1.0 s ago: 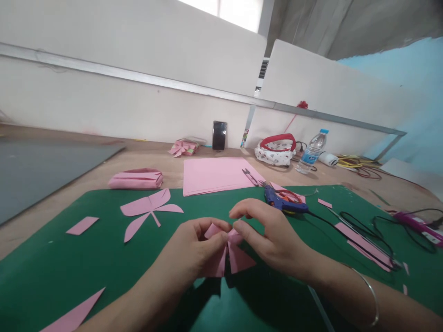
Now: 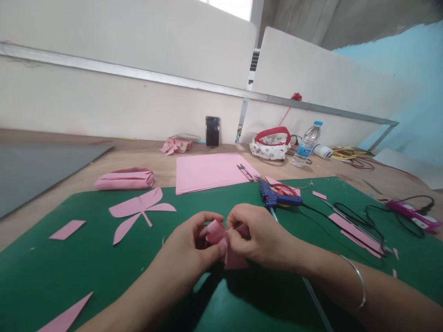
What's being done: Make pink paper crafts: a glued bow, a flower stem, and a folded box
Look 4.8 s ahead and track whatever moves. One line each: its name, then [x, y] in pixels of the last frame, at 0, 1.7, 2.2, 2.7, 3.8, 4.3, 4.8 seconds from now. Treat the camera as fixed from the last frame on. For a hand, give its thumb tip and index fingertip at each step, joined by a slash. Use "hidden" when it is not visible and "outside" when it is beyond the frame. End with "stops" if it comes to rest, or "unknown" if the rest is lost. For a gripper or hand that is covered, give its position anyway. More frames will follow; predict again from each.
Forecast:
pink paper bow: [226, 242] [221, 236] [222, 229] [223, 231] [227, 241] [228, 237] [225, 241]
left hand: [234, 243]/[224, 223] [230, 235]/[223, 221] [228, 244]/[226, 220] [227, 242]/[230, 242] [244, 257]/[229, 252] [246, 256]/[234, 249] unknown
right hand: [232, 236]/[232, 237] [231, 233]/[221, 230] [235, 223]/[227, 218] [228, 226]/[228, 225] [231, 236]/[233, 231] [231, 238]/[233, 234] [232, 240]/[234, 234]

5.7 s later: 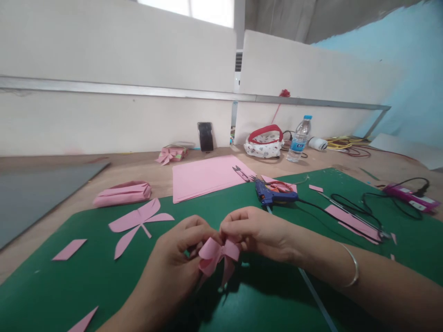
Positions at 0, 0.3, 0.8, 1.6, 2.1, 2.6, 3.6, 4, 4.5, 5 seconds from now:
pink paper bow: [219, 255] [223, 257] [227, 242] [222, 245] [220, 247] [216, 245] [220, 244] [219, 235] [217, 240] [215, 241]
left hand: [219, 248]/[222, 257] [224, 251]/[222, 266] [233, 243]/[224, 239] [234, 250]/[230, 254] [223, 249]/[222, 251] [205, 249]/[215, 246] [205, 249]/[224, 243] [219, 233]/[219, 242] unknown
right hand: [218, 239]/[223, 237] [222, 250]/[219, 240] [226, 228]/[224, 223] [230, 227]/[220, 224] [232, 226]/[222, 218] [233, 224]/[224, 220] [236, 223]/[224, 215] [237, 221]/[223, 215] [231, 224]/[218, 227] [228, 229]/[217, 230]

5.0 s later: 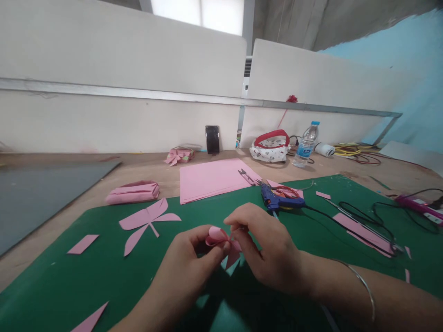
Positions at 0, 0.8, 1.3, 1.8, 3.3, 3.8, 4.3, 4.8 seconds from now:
pink paper bow: [224, 243] [223, 248] [226, 245] [221, 247] [214, 251] [223, 247] [225, 254] [227, 260]
left hand: [233, 243]/[229, 258] [229, 253]/[230, 258] [235, 244]/[231, 257] [229, 241]/[229, 256] [225, 238]/[222, 253] [229, 235]/[229, 251] [232, 243]/[230, 264] [239, 249]/[234, 272]
right hand: [237, 232]/[227, 232] [235, 233]/[224, 232] [236, 228]/[225, 225] [234, 236]/[222, 230] [233, 251]/[216, 255] [231, 231]/[226, 239] [233, 244]/[231, 251] [236, 247]/[234, 254]

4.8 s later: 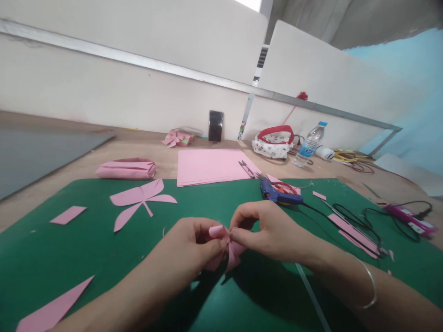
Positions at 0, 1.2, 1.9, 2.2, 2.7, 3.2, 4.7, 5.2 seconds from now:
pink paper bow: [226, 245] [226, 243] [224, 242] [225, 239] [222, 241] [223, 241] [220, 208] [221, 206]
left hand: [241, 236]/[232, 258] [230, 231]/[229, 237] [230, 239]/[231, 229] [230, 240]/[232, 227] [226, 239]/[231, 223] [224, 235]/[229, 233] unknown
right hand: [234, 234]/[233, 241] [234, 235]/[230, 243] [235, 238]/[234, 244] [238, 235]/[234, 240] [229, 232]/[229, 243] [229, 238]/[231, 243] [240, 229]/[229, 226] [227, 239]/[222, 230]

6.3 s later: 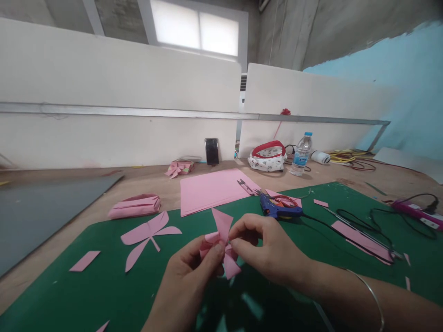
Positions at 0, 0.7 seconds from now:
right hand: [236, 244]/[231, 245] [234, 249]/[234, 259]

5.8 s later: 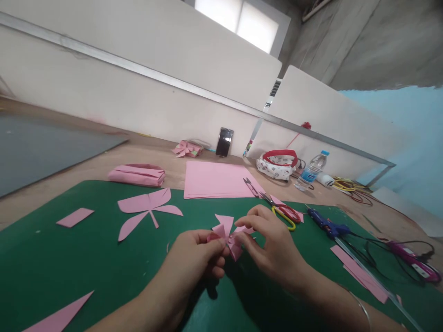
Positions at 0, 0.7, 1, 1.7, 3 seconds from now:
left hand: [230, 243]/[229, 253] [231, 232]/[229, 253] [229, 232]/[226, 255] [227, 228]/[224, 253] [234, 230]/[227, 249]
right hand: [243, 231]/[236, 230] [235, 240]/[233, 255] [233, 245]/[234, 262] [231, 253]/[223, 249] [252, 241]/[247, 248]

